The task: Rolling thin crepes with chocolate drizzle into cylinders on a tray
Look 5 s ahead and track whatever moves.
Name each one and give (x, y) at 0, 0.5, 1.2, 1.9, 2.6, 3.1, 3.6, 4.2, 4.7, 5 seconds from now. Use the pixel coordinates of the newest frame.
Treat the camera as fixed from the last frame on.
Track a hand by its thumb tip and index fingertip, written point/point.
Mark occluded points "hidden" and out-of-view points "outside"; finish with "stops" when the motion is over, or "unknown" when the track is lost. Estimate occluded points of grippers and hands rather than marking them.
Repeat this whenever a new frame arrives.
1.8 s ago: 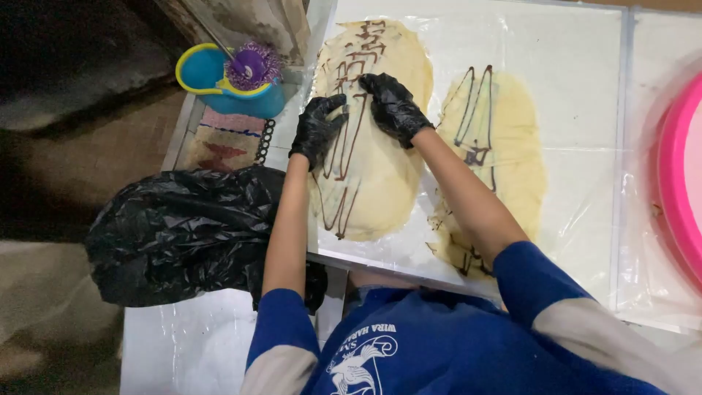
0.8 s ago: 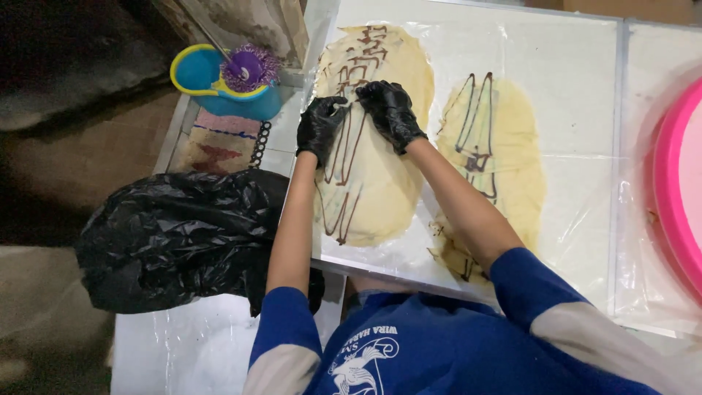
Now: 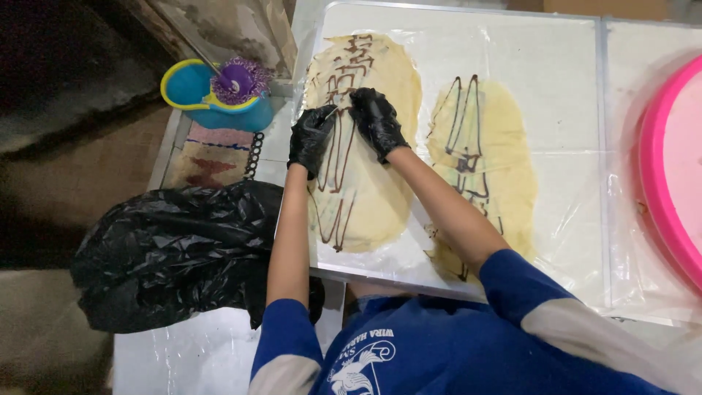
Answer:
thin crepe with chocolate drizzle: (355, 154) (354, 155) (355, 156) (355, 157) (356, 157) (358, 157) (356, 164) (348, 166) (354, 187) (354, 206)
left hand: (336, 114)/(333, 105) (336, 116)/(334, 105) (330, 124)/(333, 109) (332, 123)/(333, 111) (337, 119)/(346, 102) (343, 114)/(344, 104) (328, 133)/(334, 116) (308, 177)/(311, 165) (340, 203)/(311, 192) (335, 225)/(310, 218)
right hand: (351, 108)/(353, 91) (358, 81)/(349, 90) (335, 118)/(341, 95) (350, 105)/(354, 92) (352, 118)/(358, 96) (357, 115)/(363, 109) (349, 139)/(352, 136) (340, 195)/(336, 187) (369, 202)/(352, 206) (374, 209)/(388, 222)

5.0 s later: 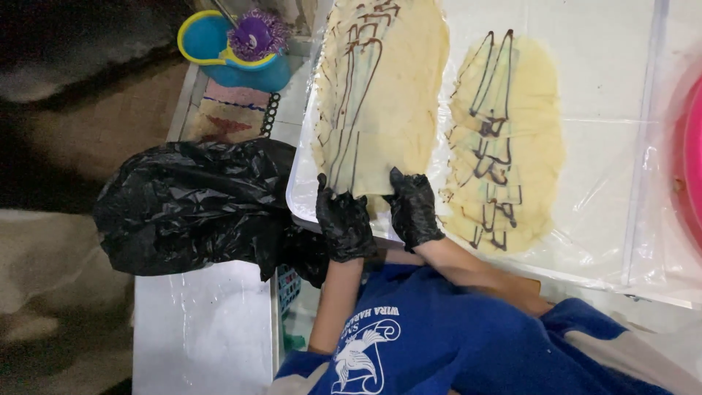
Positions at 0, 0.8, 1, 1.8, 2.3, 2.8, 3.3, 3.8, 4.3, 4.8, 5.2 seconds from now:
thin crepe with chocolate drizzle: (367, 162) (515, 20) (504, 58) (506, 64) (512, 67) (502, 68) (506, 70) (501, 68) stops
left hand: (347, 179)/(323, 171) (467, 38)/(463, 20) (457, 79)/(463, 66) (468, 70)/(453, 61) (487, 77)/(480, 65) (459, 78)/(455, 61) (483, 74)/(477, 62) (467, 42)/(462, 47) (442, 46)/(440, 45) (441, 55)/(434, 44) (436, 47)/(429, 37)
right hand: (389, 167)/(402, 182) (560, 15)/(580, 31) (537, 67)/(551, 77) (485, 102)/(491, 97) (499, 118)/(502, 115) (496, 123)/(499, 120) (495, 114)/(499, 111) (492, 118)/(494, 116) (488, 118)/(491, 116) stops

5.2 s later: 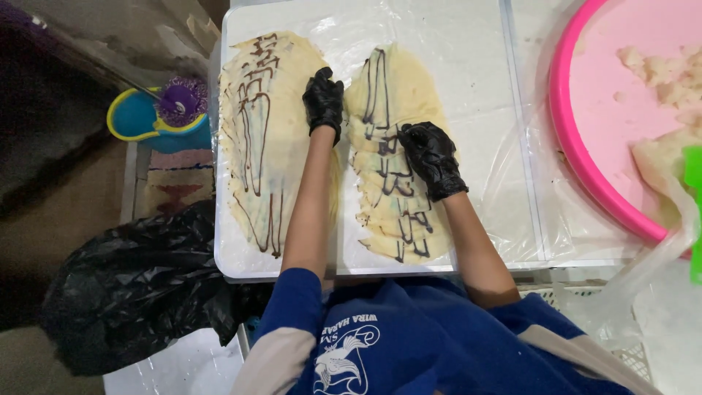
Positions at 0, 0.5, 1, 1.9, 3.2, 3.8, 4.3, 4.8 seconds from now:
thin crepe with chocolate drizzle: (394, 88) (398, 87) (401, 85) (402, 84) (399, 89) (405, 81) stops
left hand: (340, 82)/(331, 73) (360, 69)/(358, 70) (375, 77)/(367, 63) (370, 63)/(367, 52) (357, 91)/(352, 89) (363, 117)/(367, 102) (372, 116)/(372, 97) (368, 104)/(371, 95)
right hand: (398, 135)/(401, 130) (400, 135)/(403, 129) (400, 135)/(403, 128) (402, 132)/(405, 128) (401, 135)/(402, 127) (380, 117)/(383, 105) (365, 99)/(379, 94) (374, 105)/(378, 101)

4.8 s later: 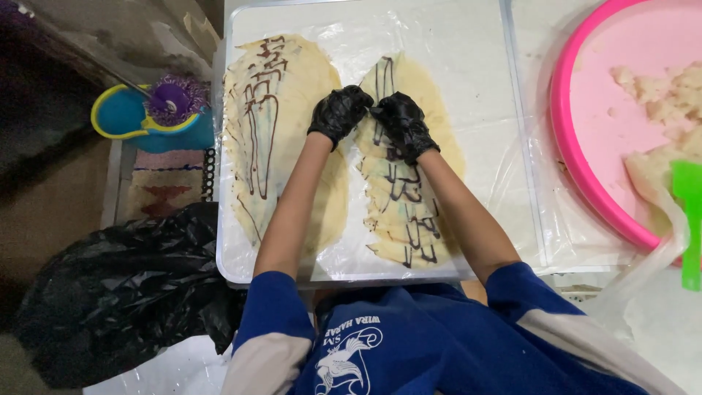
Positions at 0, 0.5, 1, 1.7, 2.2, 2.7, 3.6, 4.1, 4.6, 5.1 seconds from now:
thin crepe with chocolate drizzle: (403, 86) (402, 90) (405, 94) (404, 100) (404, 99) (406, 101) (396, 105) (401, 100) stops
thin crepe with chocolate drizzle: (280, 145) (280, 145) (280, 145) (280, 145) (280, 145) (280, 145) (280, 145) (280, 145) (280, 145) (283, 163)
left hand: (367, 109)/(370, 101) (361, 103)/(358, 94) (389, 102)/(385, 95) (389, 101)/(384, 91) (387, 102)/(383, 91) (392, 99)/(382, 97) (357, 85)/(351, 74) (268, 107)/(251, 86) (268, 116)/(260, 102) (274, 121)/(270, 103)
right hand: (373, 111)/(376, 107) (388, 107)/(394, 102) (398, 69)/(402, 58) (404, 73)/(402, 62) (402, 78)/(399, 79) (395, 81)/(397, 78) (372, 71)/(380, 67) (286, 100)/(285, 66) (266, 130)/(271, 110) (269, 118)/(255, 99)

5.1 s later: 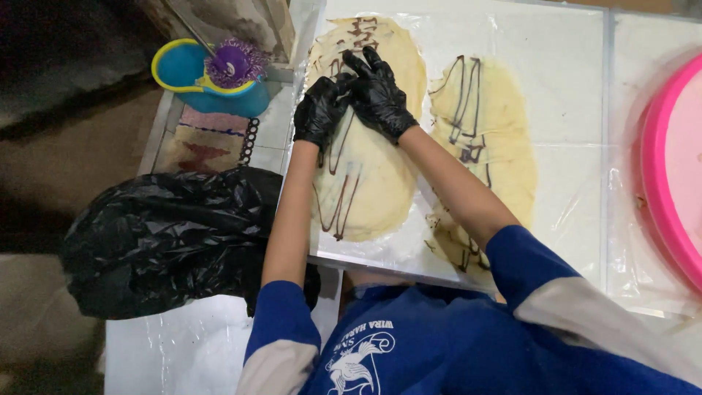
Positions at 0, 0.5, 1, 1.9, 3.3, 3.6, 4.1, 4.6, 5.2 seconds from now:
thin crepe with chocolate drizzle: (356, 137) (355, 136) (354, 157) (351, 194) (480, 74) stops
thin crepe with chocolate drizzle: hidden hidden (361, 106) (361, 106) (361, 106) (361, 106) (358, 112) (358, 122) (345, 170)
left hand: (349, 95)/(348, 77) (326, 99)/(334, 85) (325, 151)/(326, 137) (321, 220)/(301, 202) (361, 75)/(358, 55) (339, 78)/(327, 55) (337, 72)/(340, 60) (322, 83)/(315, 80) (311, 193)/(302, 174)
right hand: (348, 91)/(339, 69) (353, 93)/(352, 83) (355, 154)/(352, 139) (375, 208)/(380, 197) (429, 84)/(439, 81) (342, 82)/(355, 54) (348, 73)/(356, 70) (355, 88)/(354, 93) (340, 215)/(344, 203)

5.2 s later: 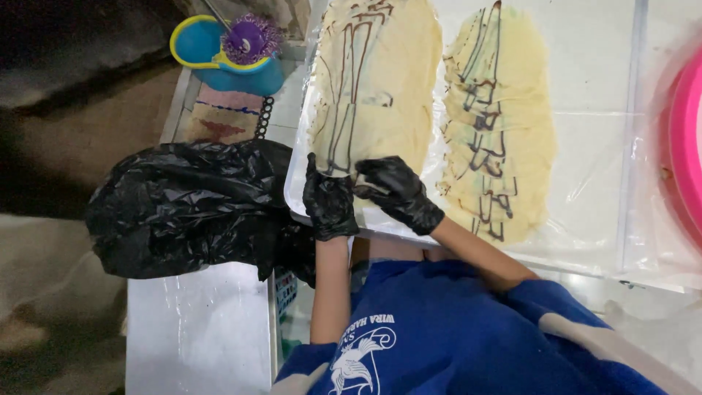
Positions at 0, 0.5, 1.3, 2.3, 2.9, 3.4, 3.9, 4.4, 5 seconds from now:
thin crepe with chocolate drizzle: (360, 140) (361, 159) (500, 35) (501, 27) stops
thin crepe with chocolate drizzle: (375, 64) (375, 64) (375, 64) (375, 64) (375, 64) (375, 64) (377, 67) (375, 72) (363, 89)
left hand: (325, 164)/(317, 146) (334, 169)/(308, 162) (456, 50)/(451, 32) (361, 36)/(354, 22) (360, 34)/(355, 16) (360, 28)/(360, 16) (361, 30)/(358, 17) (356, 33)/(363, 18) (333, 108)/(327, 95)
right hand: (354, 186)/(358, 175) (401, 163)/(416, 176) (543, 34)/(557, 45) (362, 42)/(374, 23) (362, 36)/(374, 18) (369, 29)/(371, 15) (375, 19)/(388, 31) (362, 30)/(373, 19) (354, 120)/(354, 103)

